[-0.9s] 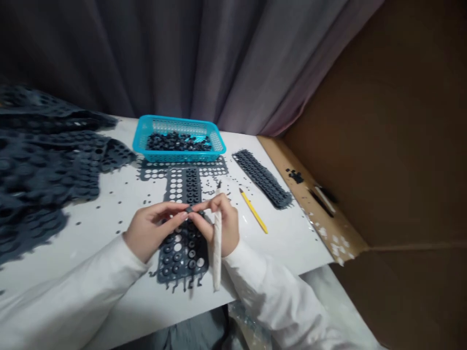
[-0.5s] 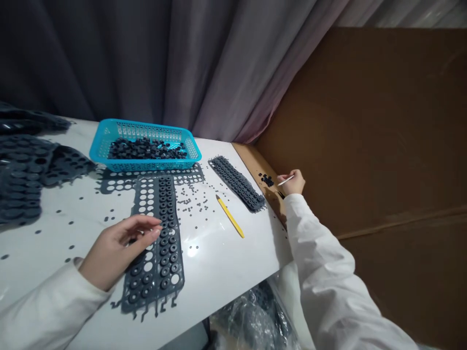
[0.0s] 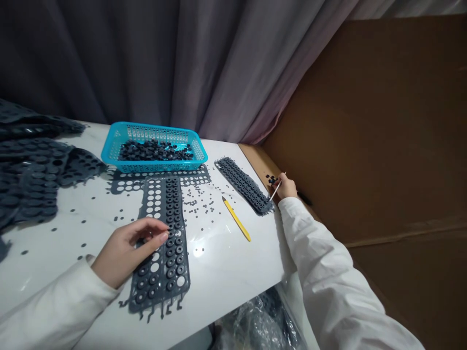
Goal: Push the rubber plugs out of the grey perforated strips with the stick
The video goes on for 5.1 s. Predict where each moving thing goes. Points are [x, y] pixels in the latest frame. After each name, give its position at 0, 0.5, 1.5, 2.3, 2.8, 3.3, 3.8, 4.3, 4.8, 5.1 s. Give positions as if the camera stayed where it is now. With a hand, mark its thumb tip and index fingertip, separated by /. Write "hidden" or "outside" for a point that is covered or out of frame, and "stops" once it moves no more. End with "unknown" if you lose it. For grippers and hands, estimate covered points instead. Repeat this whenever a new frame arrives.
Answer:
white stick: [275, 191] [305, 186] [203, 252] [191, 253] [192, 256] [192, 256] [196, 262] stops
grey perforated strip: [162, 243] [162, 243] [158, 238] [157, 238] [156, 239] [156, 239] [156, 239] [157, 238] [154, 239] [152, 242]
left hand: [166, 235]/[163, 230] [152, 267]/[158, 260] [151, 280]/[159, 277] [148, 282]/[157, 274] [149, 279]/[157, 277] [149, 280]/[157, 277] [152, 282]/[158, 276] [156, 279]/[156, 278] [156, 266]/[156, 267] [153, 247]/[153, 245]
right hand: [274, 186]/[278, 183] [286, 169]/[273, 175] [176, 251]/[178, 271] [155, 263]/[171, 275] [157, 264]/[175, 278] [157, 265]/[176, 278] [156, 271]/[171, 281] [158, 265]/[173, 279] stops

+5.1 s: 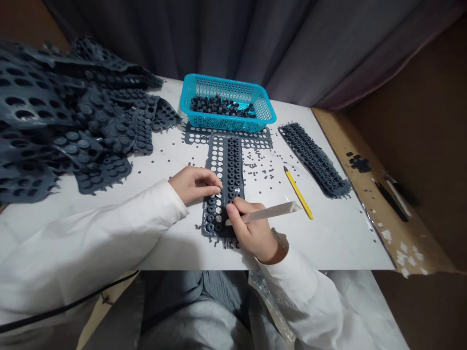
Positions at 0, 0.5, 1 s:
white stick: [263, 214] [275, 214] [279, 208]
black rubber plug: [218, 188] [218, 178] [207, 187]
left hand: [222, 191]/[221, 190] [220, 172]/[224, 176] [208, 181]/[214, 179]
right hand: [228, 205]/[242, 221] [235, 205]/[241, 220] [237, 203]/[237, 201]

